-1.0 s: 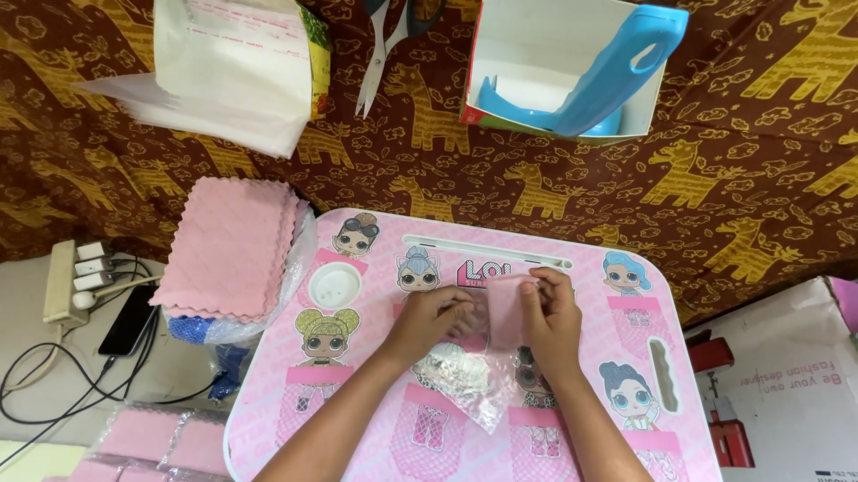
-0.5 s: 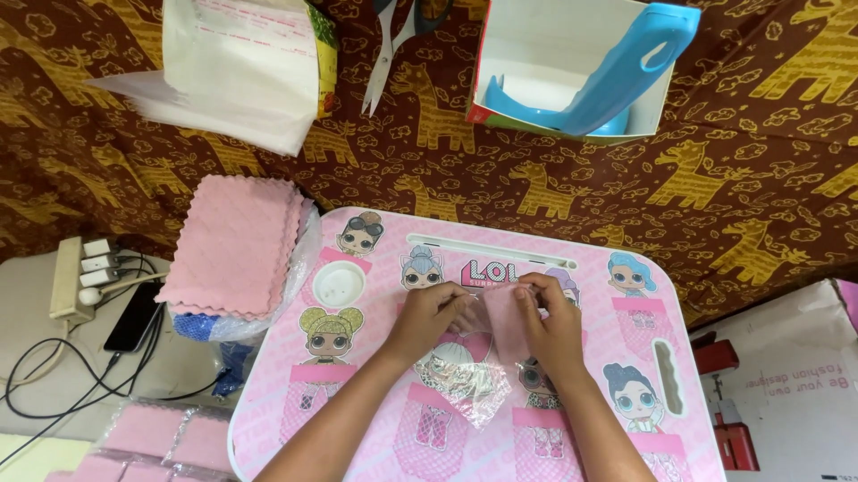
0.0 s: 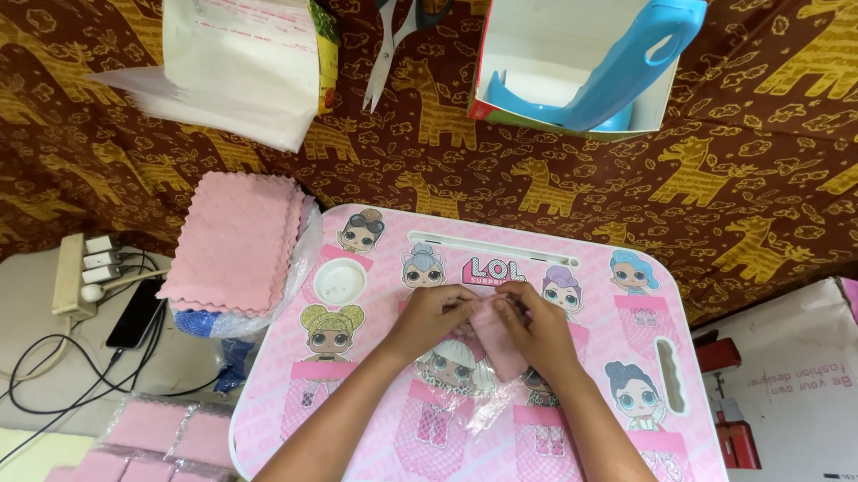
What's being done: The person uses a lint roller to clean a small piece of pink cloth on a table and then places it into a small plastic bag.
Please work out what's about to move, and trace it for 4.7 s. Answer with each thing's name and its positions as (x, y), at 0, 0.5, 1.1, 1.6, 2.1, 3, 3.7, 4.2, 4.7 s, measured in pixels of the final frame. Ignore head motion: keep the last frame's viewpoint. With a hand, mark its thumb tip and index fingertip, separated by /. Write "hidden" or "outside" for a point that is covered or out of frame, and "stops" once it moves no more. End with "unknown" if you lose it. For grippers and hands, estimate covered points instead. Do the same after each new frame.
folded pink cloth: (499, 337) (493, 334) (483, 352) (474, 352) (471, 354) (461, 369) (465, 353) (474, 308) (476, 299)
small clear plastic bag: (472, 367) (471, 362) (467, 364) (467, 356) (467, 358) (461, 360) (468, 344) (480, 292) (476, 294)
left hand: (472, 306)/(481, 307) (468, 302)/(478, 298) (477, 309)/(479, 295) (473, 303)/(475, 283) (473, 303)/(476, 276) (469, 300)/(474, 276) (474, 296)/(472, 270) (456, 274)/(460, 269) (457, 275)/(456, 262)
right hand: (499, 303)/(498, 290) (504, 301)/(497, 299) (486, 316)/(483, 306) (483, 324)/(479, 300) (477, 330)/(478, 291) (470, 351)/(473, 278) (479, 331)/(484, 269) (511, 286)/(573, 248) (511, 292)/(505, 283)

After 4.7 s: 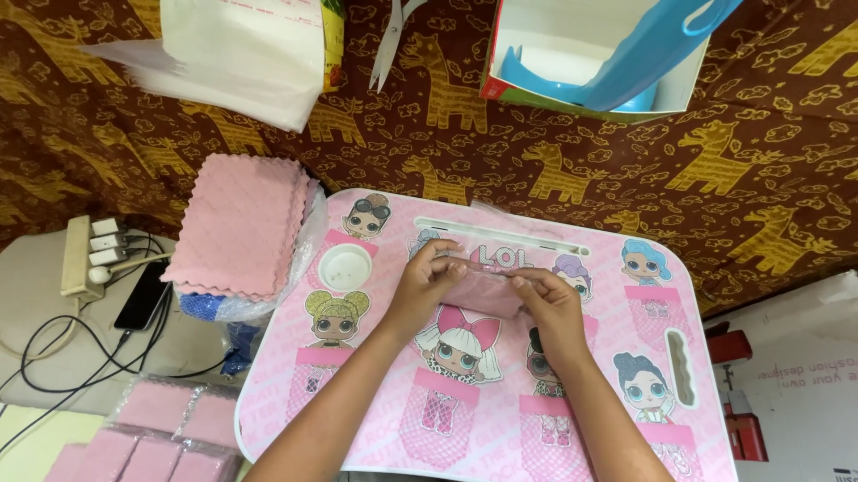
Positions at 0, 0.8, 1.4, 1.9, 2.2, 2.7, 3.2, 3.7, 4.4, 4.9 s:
folded pink cloth: (483, 291) (485, 289) (484, 288) (488, 287) (491, 287) (495, 289) (494, 291) (489, 287) (484, 270) (484, 270)
small clear plastic bag: (483, 285) (485, 284) (484, 284) (488, 283) (491, 285) (495, 285) (495, 291) (495, 290) (486, 271) (486, 268)
left hand: (464, 266)/(463, 253) (469, 270)/(469, 254) (457, 260)/(475, 253) (452, 259)/(473, 251) (451, 258)/(472, 252) (451, 264)/(467, 255) (452, 263)/(462, 263) (459, 277)/(457, 251) (455, 263)/(425, 212) (455, 261)/(426, 210)
right hand: (518, 284)/(513, 275) (521, 279)/(525, 254) (530, 276)/(518, 258) (535, 273)/(521, 256) (539, 275)/(525, 258) (545, 277)/(534, 261) (541, 274)/(530, 265) (565, 264)/(533, 252) (527, 281)/(524, 246) (522, 291)/(527, 253)

